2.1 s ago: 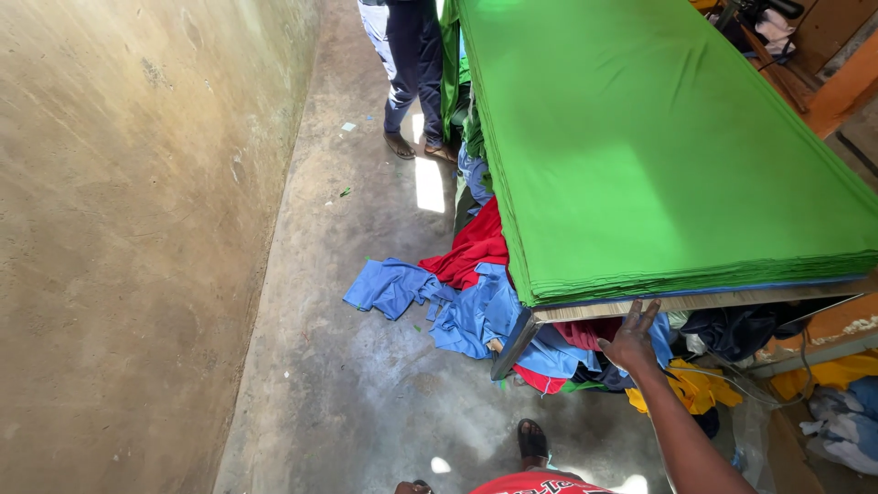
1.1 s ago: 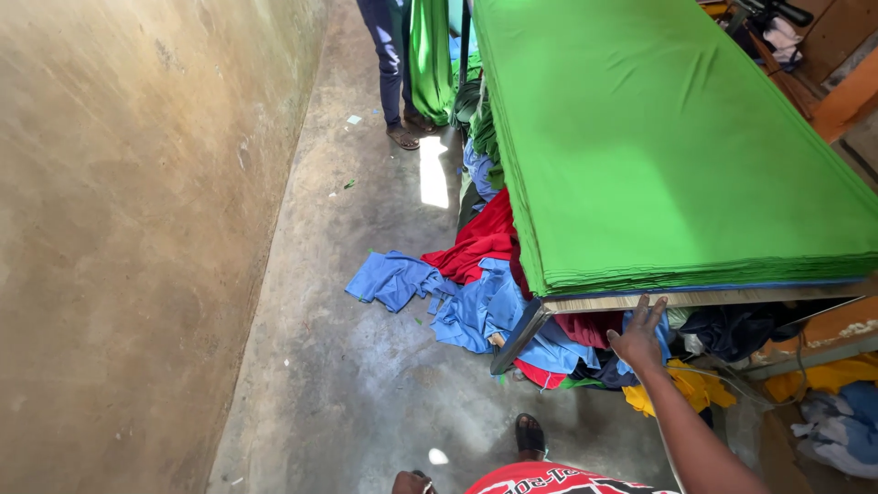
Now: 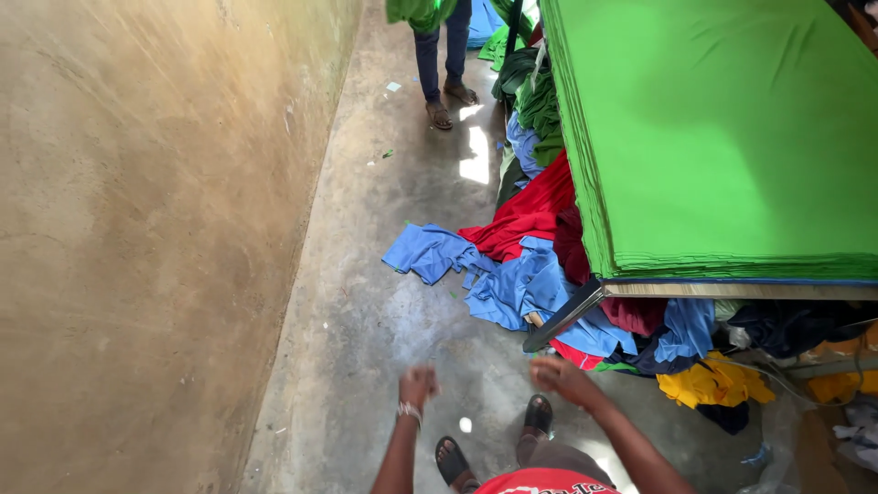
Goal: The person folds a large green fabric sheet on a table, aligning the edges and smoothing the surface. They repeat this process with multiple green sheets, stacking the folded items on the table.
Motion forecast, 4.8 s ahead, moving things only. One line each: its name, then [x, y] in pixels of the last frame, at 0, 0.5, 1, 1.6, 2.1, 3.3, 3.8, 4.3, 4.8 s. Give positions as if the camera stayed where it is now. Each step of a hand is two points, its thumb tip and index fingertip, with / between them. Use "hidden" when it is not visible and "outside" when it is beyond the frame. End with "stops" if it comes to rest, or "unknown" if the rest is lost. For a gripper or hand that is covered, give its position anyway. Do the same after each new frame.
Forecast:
large green fabric sheet: [420, 12] [480, 224] [452, 275] [525, 240] [472, 285] [449, 236] [263, 196] [376, 248] [503, 230]
left hand: [430, 363]/[431, 376] [511, 190]/[521, 161] [481, 339]/[432, 329] [506, 329]/[507, 313] [465, 380]/[462, 365] [447, 397]/[439, 353] unknown
right hand: [535, 370]/[529, 364] [563, 140]/[493, 159] [524, 310]/[502, 309] [604, 295]/[592, 288] [530, 442]/[519, 439] [532, 308]/[521, 306] [502, 380]/[491, 371] [568, 421]/[547, 397] [524, 426]/[524, 422]

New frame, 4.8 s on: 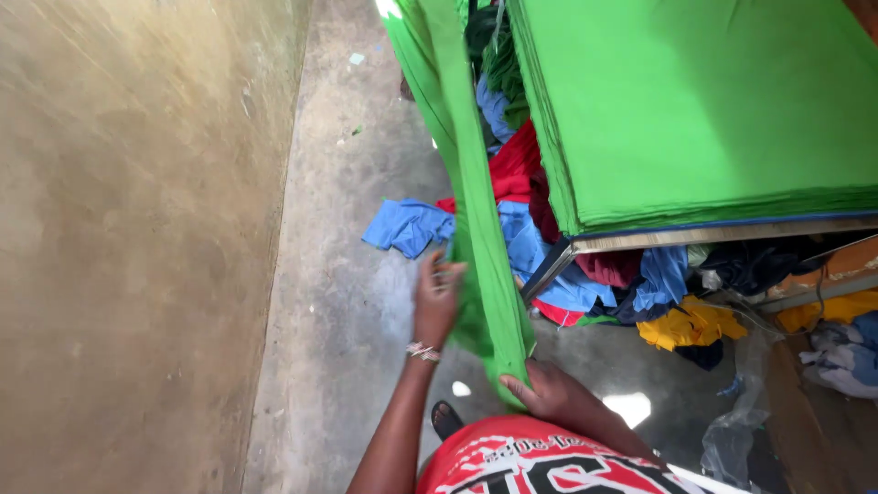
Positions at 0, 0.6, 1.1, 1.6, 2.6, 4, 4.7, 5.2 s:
large green fabric sheet: [473, 192] [475, 183] [464, 148] [454, 160] [489, 184] [484, 154] [504, 155] [493, 180]
left hand: [460, 271]/[441, 254] [486, 212]/[481, 215] [431, 248]/[439, 237] [443, 302]/[436, 288] [398, 237]/[393, 229] [464, 209]/[465, 206] [518, 230]/[518, 232] [511, 255]/[516, 265]
right hand: [504, 377]/[505, 373] [500, 308]/[503, 283] [544, 288]/[538, 274] [530, 307]/[522, 292] [617, 274]/[608, 270] [541, 235]/[537, 218] [538, 239]/[542, 239] [528, 268]/[530, 265]

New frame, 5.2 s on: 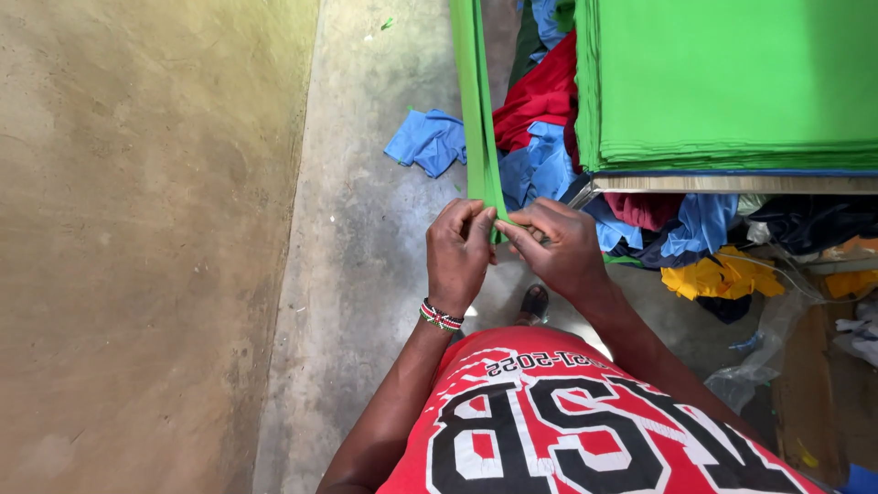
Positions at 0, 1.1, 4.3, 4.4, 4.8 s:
large green fabric sheet: [476, 117] [454, 156] outside outside outside
left hand: [487, 207]/[493, 218] [461, 245]/[472, 236] unknown
right hand: [503, 224]/[506, 220] [480, 263]/[474, 263] outside outside outside

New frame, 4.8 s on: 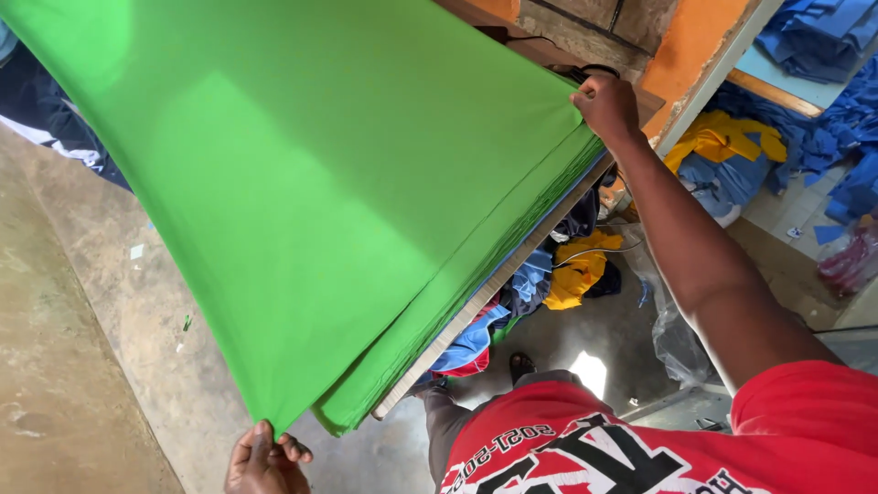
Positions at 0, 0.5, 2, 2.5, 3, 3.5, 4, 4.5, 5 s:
large green fabric sheet: [302, 165] [317, 189] [352, 207] [364, 211] [369, 206] [374, 202] [356, 188] [363, 176] [353, 165]
left hand: [262, 430]/[264, 430] [286, 425]/[292, 430] [323, 424]/[319, 434] [330, 424]/[326, 432] [268, 369]/[265, 373] [409, 290]/[372, 260] [403, 288]/[369, 259] [359, 284]/[322, 267] [297, 296]/[256, 289]
right hand: [571, 96]/[581, 97] [577, 97]/[590, 99] [597, 131]/[604, 126] unknown

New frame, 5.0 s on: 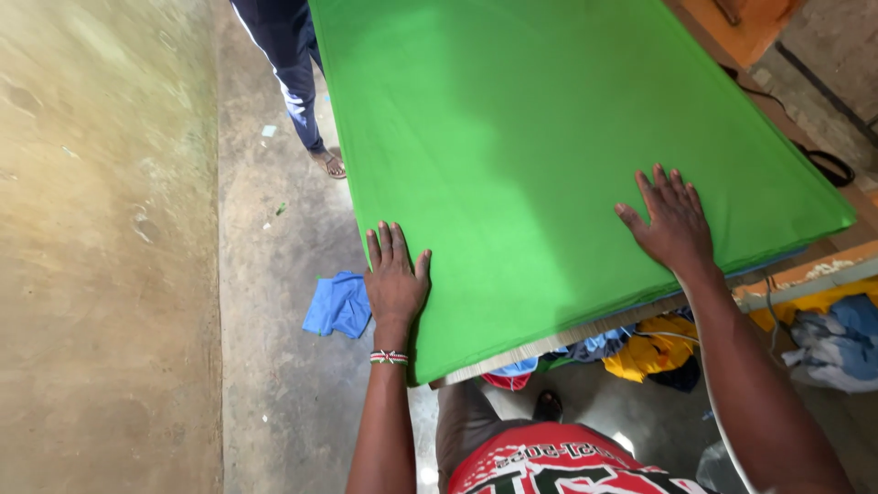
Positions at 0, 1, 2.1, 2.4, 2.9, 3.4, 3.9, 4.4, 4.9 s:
large green fabric sheet: [542, 158] [535, 159] [513, 115] [519, 153] [510, 153] [516, 155] [530, 138] [558, 101] [544, 123]
left hand: [429, 253]/[395, 227] [425, 263]/[384, 241] [417, 251]/[381, 227] [420, 263]/[381, 240] [421, 264]/[381, 241] [417, 265]/[378, 242] [396, 254]/[392, 254] [406, 248]/[411, 257] [404, 257]/[408, 257]
right hand: [617, 207]/[640, 176] [681, 191]/[709, 164] [778, 182]/[801, 155] [789, 184]/[808, 158] [790, 188]/[807, 165] [790, 188]/[806, 167] [778, 180]/[799, 153] [788, 176]/[809, 152] [784, 182]/[803, 159]

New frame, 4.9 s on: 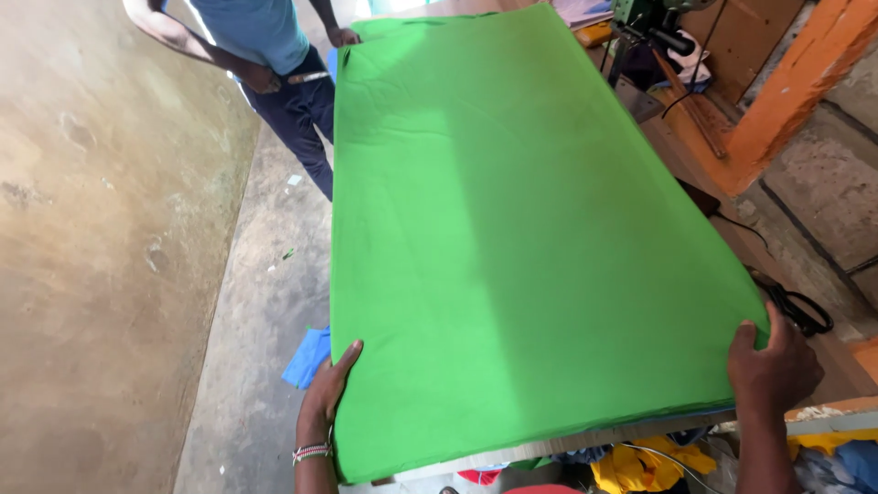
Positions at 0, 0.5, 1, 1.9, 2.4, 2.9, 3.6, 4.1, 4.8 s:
left hand: [359, 345]/[368, 342] [354, 349]/[312, 332] [380, 362]/[340, 338] stops

